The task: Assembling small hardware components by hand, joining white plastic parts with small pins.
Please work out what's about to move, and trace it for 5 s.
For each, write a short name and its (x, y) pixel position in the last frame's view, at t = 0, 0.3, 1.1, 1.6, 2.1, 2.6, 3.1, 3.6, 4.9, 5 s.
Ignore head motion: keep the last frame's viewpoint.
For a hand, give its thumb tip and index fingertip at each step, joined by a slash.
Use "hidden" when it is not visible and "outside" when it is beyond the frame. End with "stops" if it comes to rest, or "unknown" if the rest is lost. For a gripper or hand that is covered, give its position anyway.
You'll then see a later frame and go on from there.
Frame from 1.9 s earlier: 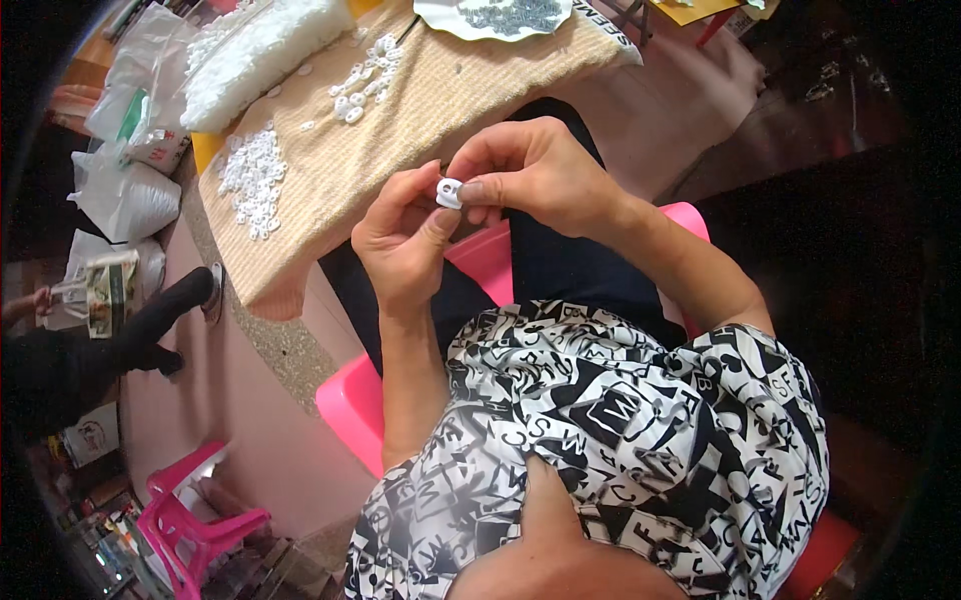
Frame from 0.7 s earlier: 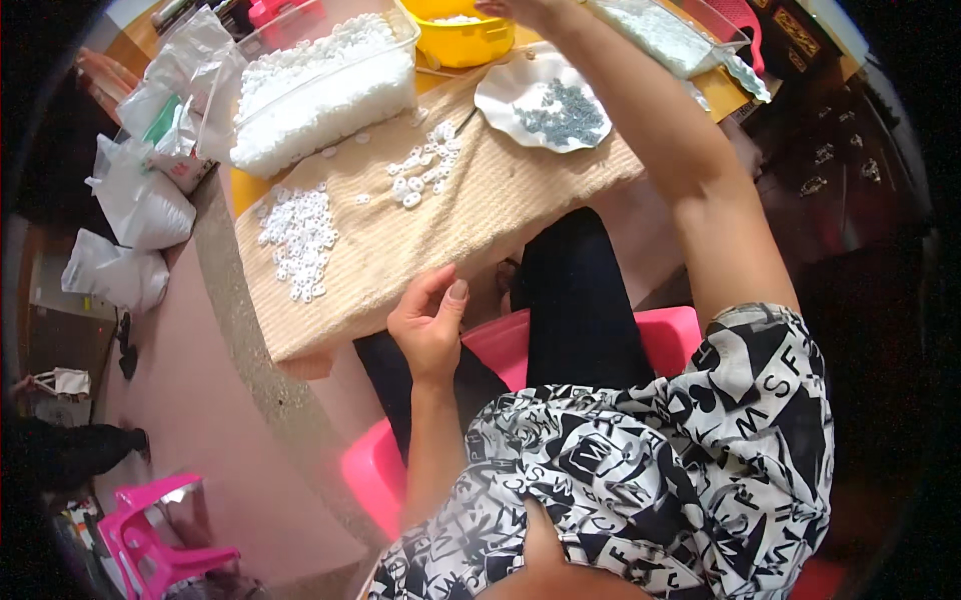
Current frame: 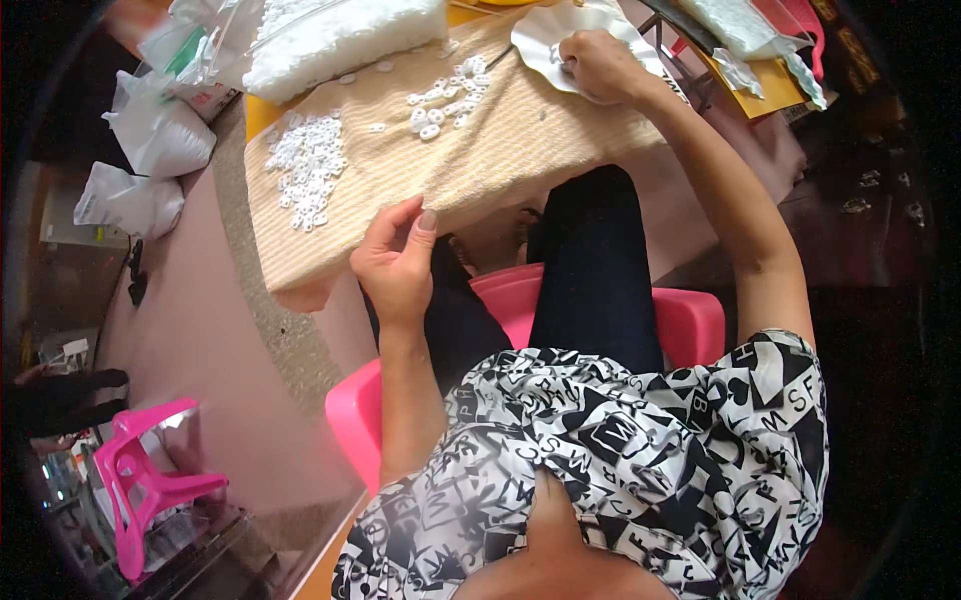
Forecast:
small white plastic insert: hidden hidden (377, 138) (407, 198) (501, 238) (523, 250) (530, 253) (529, 250) (518, 233) (519, 235)
small metal spring pin: hidden hidden hidden hidden (582, 147) (546, 244) (540, 250) (540, 248) (528, 235) (528, 234)
left hand: (430, 215)/(420, 203) (382, 175)/(375, 164) (377, 140)/(373, 122) (403, 204)/(400, 187) (496, 242)/(495, 222) (516, 261)/(515, 225) (527, 261)/(523, 231) (523, 259)/(521, 231) (512, 238)/(511, 217) (514, 240)/(513, 218)
right hand: (573, 64)/(568, 60) (572, 50)/(572, 52) (577, 48)/(569, 46) (572, 41)/(565, 39) (603, 147)/(590, 142) (560, 245)/(550, 243) (554, 248)/(546, 252) (552, 246)/(544, 250) (542, 237)/(526, 237) (540, 236)/(527, 235)

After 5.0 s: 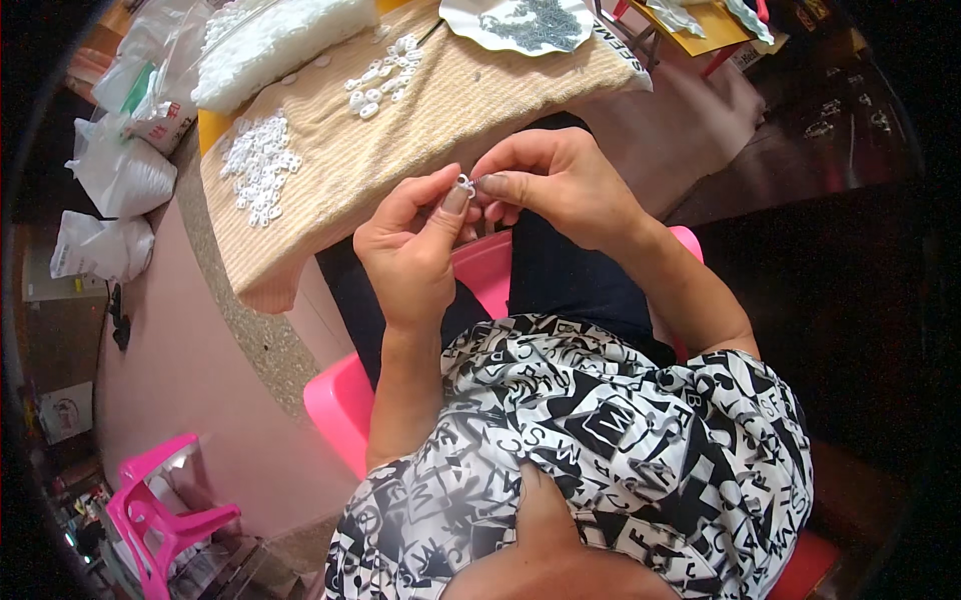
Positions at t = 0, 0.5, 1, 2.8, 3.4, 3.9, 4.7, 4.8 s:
small white plastic insert: (466, 186) (474, 190) hidden (476, 206) (493, 210) (492, 218) (494, 225) (493, 225)
small metal spring pin: (475, 183) (478, 185) hidden (487, 202) hidden hidden hidden hidden
white plastic two-hole housing: hidden hidden hidden (501, 194) (505, 196) (507, 205) (502, 217) (501, 218)
right hand: (487, 182)/(475, 185) (487, 185)/(481, 192) (390, 103)/(378, 100) (511, 194)/(492, 190) (512, 202)/(498, 193) (519, 209)/(517, 202) (506, 222)/(515, 217) (506, 221)/(514, 215)

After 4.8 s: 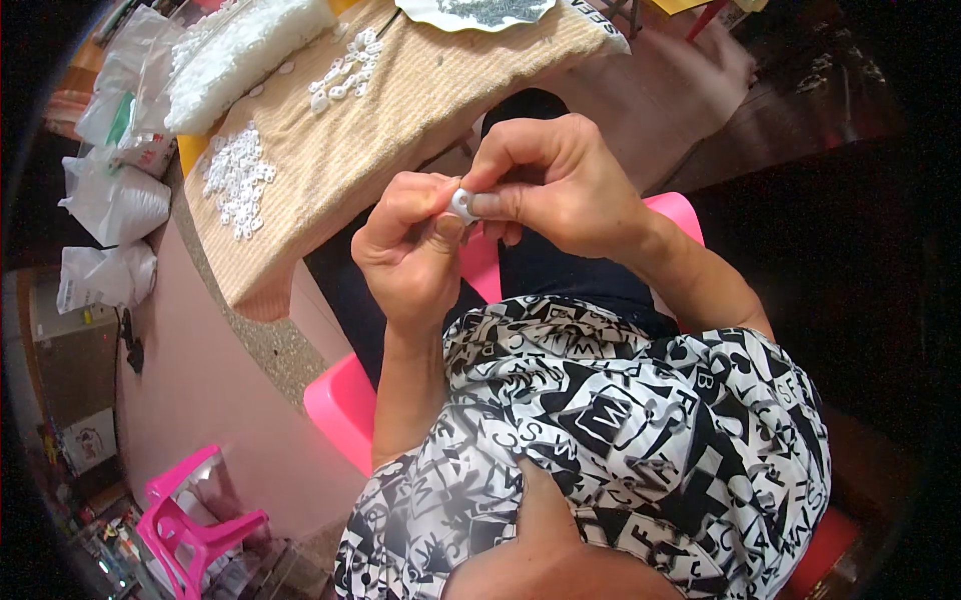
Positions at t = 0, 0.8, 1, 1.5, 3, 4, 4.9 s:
small white plastic insert: (456, 213) (448, 188) (445, 189) (447, 196) hidden hidden hidden
white plastic two-hole housing: (464, 204) (454, 179) (452, 181) (453, 189) hidden hidden hidden
left hand: (455, 219)/(449, 196) (435, 200)/(439, 154) (425, 195)/(438, 154) (423, 197)/(442, 168) (379, 173)/(385, 161) (349, 85)/(357, 77) (314, 88)/(316, 83)
right hand: (469, 207)/(477, 200) (470, 174)/(457, 168) (468, 180)/(454, 171) (470, 191)/(454, 184) outside (467, 8)/(458, 4) outside

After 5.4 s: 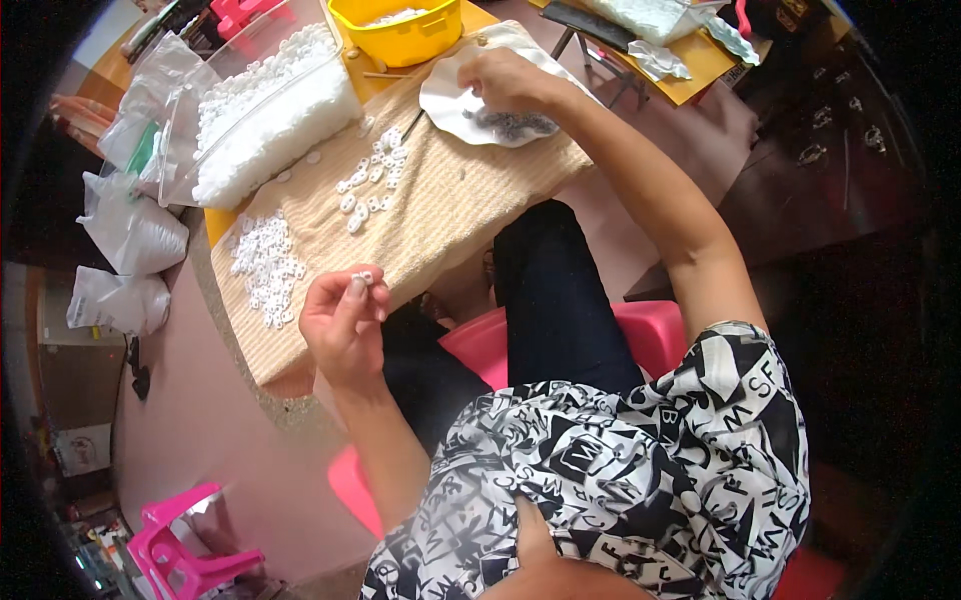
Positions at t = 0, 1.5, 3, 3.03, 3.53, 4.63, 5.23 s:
small white plastic insert: (362, 279) (411, 301) (462, 295) (462, 296) (463, 300) (324, 289) (381, 285)
small metal spring pin: hidden (462, 264) (467, 288) (467, 289) (465, 293) (326, 283) (385, 279)
white plastic two-hole housing: hidden hidden hidden hidden hidden (361, 201) (410, 248)
left hand: (356, 281)/(354, 277) (399, 313)/(400, 296) (459, 306)/(452, 283) (460, 307)/(452, 284) (467, 301)/(462, 291) (324, 298)/(313, 283) (378, 295)/(373, 277)
right hand: (487, 89)/(473, 86) (471, 257)/(462, 258) (473, 284)/(470, 291) (473, 285)/(470, 292) (473, 288)/(472, 294) (371, 202)/(349, 194) (410, 247)/(401, 243)

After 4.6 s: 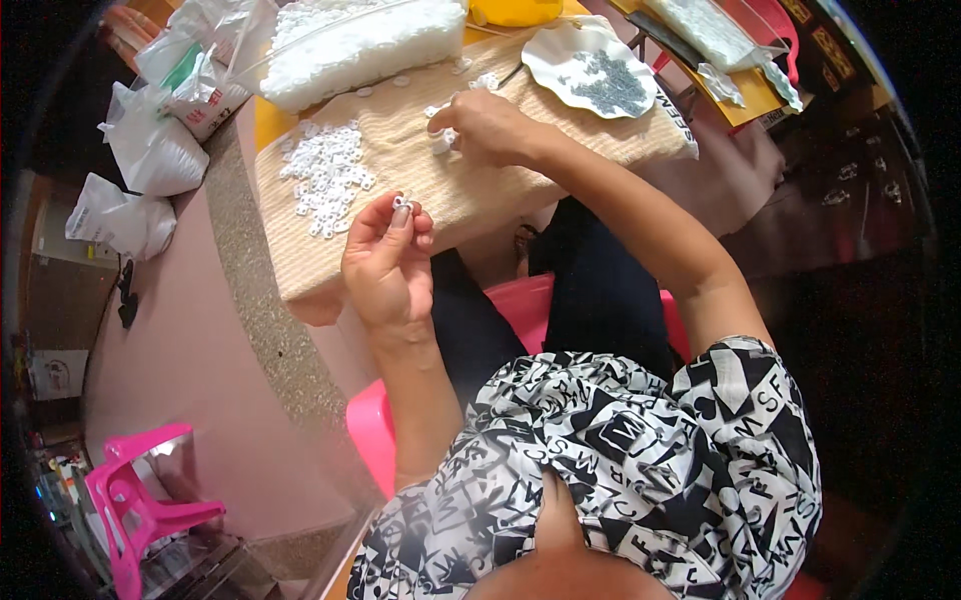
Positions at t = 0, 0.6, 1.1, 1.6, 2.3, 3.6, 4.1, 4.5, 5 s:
small white plastic insert: (404, 204) (481, 209) (553, 240) (557, 244) (566, 249) (583, 273) (579, 269) stops
small metal spring pin: (408, 198) (487, 204) (564, 237) (565, 242) hidden hidden hidden hidden hidden
white plastic two-hole housing: (447, 136) (516, 182) (579, 233) (577, 238) (578, 244) (591, 268) (580, 257) stops
left hand: (402, 213)/(393, 195) (476, 217)/(473, 199) (548, 248)/(546, 226) (555, 250)/(550, 230) (563, 254)/(560, 234) (576, 280)/(584, 252) (566, 262)/(571, 244) (575, 270)/(571, 234) (576, 287)/(567, 246)
right hand: (458, 140)/(436, 127) (519, 179)/(505, 176) (595, 229)/(577, 225) (589, 238)/(575, 232) (589, 244)/(579, 241) (595, 264)/(594, 265) (585, 256)/(586, 258) (595, 251)/(585, 254) (595, 284)/(595, 256)

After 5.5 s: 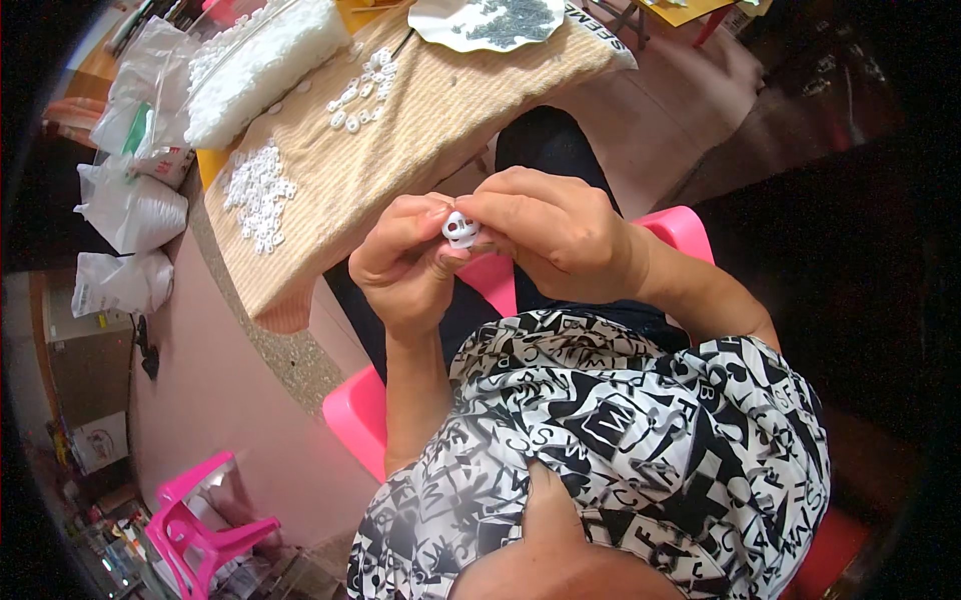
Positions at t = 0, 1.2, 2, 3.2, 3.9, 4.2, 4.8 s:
small white plastic insert: (463, 238) (459, 218) (461, 210) (479, 247) (463, 228) (466, 224) (473, 249)
white plastic two-hole housing: (459, 226) (459, 210) (466, 201) (480, 237) (467, 216) (467, 211) (474, 241)
left hand: (459, 254)/(440, 216) (460, 234)/(442, 200) (455, 224)/(449, 182) (478, 257)/(466, 221) (466, 230)/(455, 193) (461, 235)/(463, 180) (485, 267)/(483, 216)
right hand: (487, 239)/(471, 208) (492, 218)/(468, 188) (494, 214)/(478, 194) (503, 248)/(506, 230) (481, 203)/(482, 222) (483, 204)/(487, 225) (488, 234)/(500, 254)

